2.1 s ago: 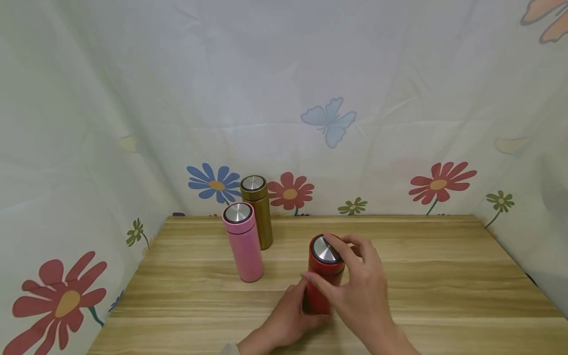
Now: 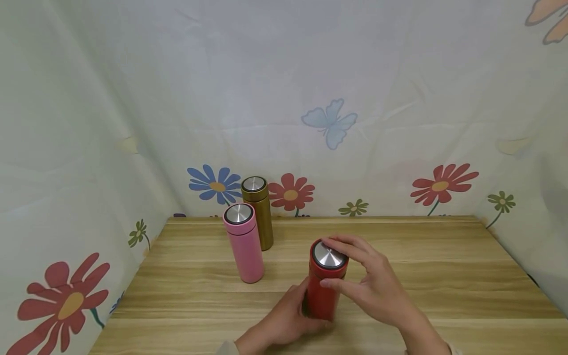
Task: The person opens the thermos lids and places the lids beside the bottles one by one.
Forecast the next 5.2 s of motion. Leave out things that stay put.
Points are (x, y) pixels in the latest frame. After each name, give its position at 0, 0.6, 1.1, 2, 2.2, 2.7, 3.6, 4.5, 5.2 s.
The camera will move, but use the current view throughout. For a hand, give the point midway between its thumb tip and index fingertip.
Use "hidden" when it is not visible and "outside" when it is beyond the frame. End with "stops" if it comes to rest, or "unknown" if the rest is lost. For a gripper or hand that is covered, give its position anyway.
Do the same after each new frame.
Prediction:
left hand: (321, 292) (324, 301) stops

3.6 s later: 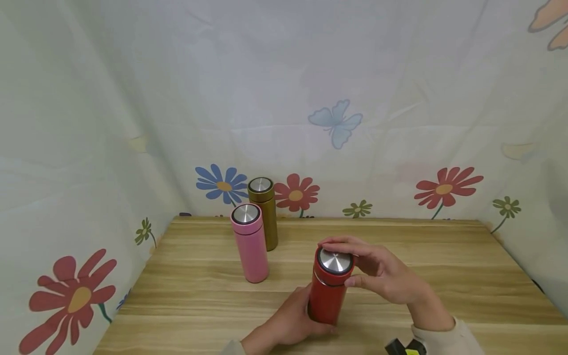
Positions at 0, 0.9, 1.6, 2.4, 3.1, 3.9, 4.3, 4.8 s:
red thermos lid: (334, 264) (336, 258) (333, 256) (338, 245) (351, 243) (367, 249) (372, 253) (374, 253)
right hand: (330, 262) (331, 255) (326, 255) (331, 244) (344, 237) (361, 245) (365, 245) (368, 245)

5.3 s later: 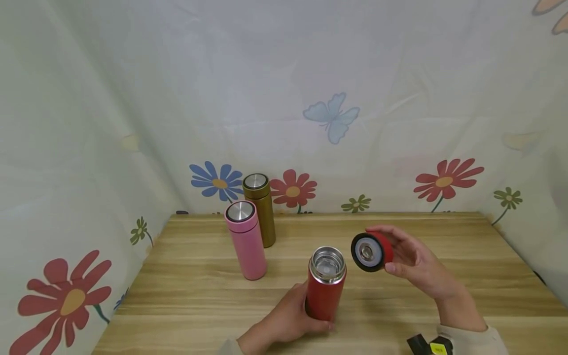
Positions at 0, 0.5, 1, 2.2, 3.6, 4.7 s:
red thermos bottle: (325, 288) (324, 288) (325, 288) (324, 288) (315, 276) (314, 274)
red thermos lid: (371, 250) (373, 250) (375, 251) (375, 259) (359, 282) (351, 288)
left hand: (326, 301) (326, 300) (326, 300) (326, 300) (317, 285) (316, 285)
right hand: (367, 244) (368, 242) (367, 246) (364, 255) (348, 282) (342, 288)

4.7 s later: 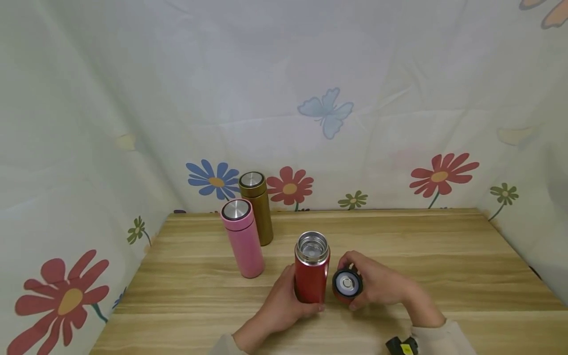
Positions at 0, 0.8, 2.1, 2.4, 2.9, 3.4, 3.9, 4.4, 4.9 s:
red thermos bottle: (311, 271) (311, 267) (310, 238) (310, 233) (312, 221) (311, 209) (309, 204) stops
red thermos lid: (347, 285) (350, 282) (345, 261) (343, 252) (342, 239) (339, 228) (337, 226) stops
left hand: (313, 282) (310, 279) (307, 252) (308, 246) (308, 233) (307, 222) (306, 218) stops
right hand: (338, 285) (339, 281) (335, 259) (333, 250) (333, 236) (331, 225) (331, 224) stops

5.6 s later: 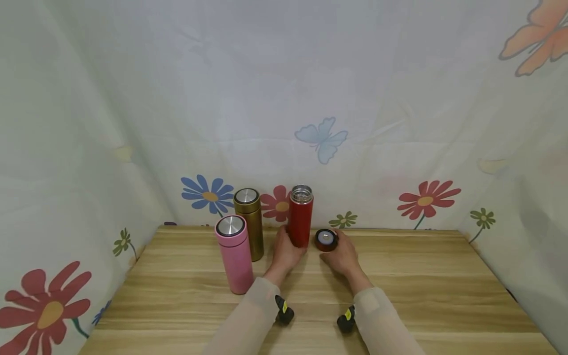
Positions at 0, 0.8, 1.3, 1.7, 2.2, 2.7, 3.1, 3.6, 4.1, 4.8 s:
pink thermos with lid: (235, 256) (235, 256) (235, 256) (235, 256) (235, 256) (235, 256) (235, 256) (236, 257) (241, 261) (265, 270)
left hand: (292, 234) (289, 258) (275, 284) (245, 294) (220, 272) (231, 262) (236, 262) (235, 261) (242, 264) (263, 276)
right hand: (323, 239) (325, 252) (300, 268) (275, 275) (258, 272) (252, 270) (247, 272) (246, 272) (248, 274) (267, 282)

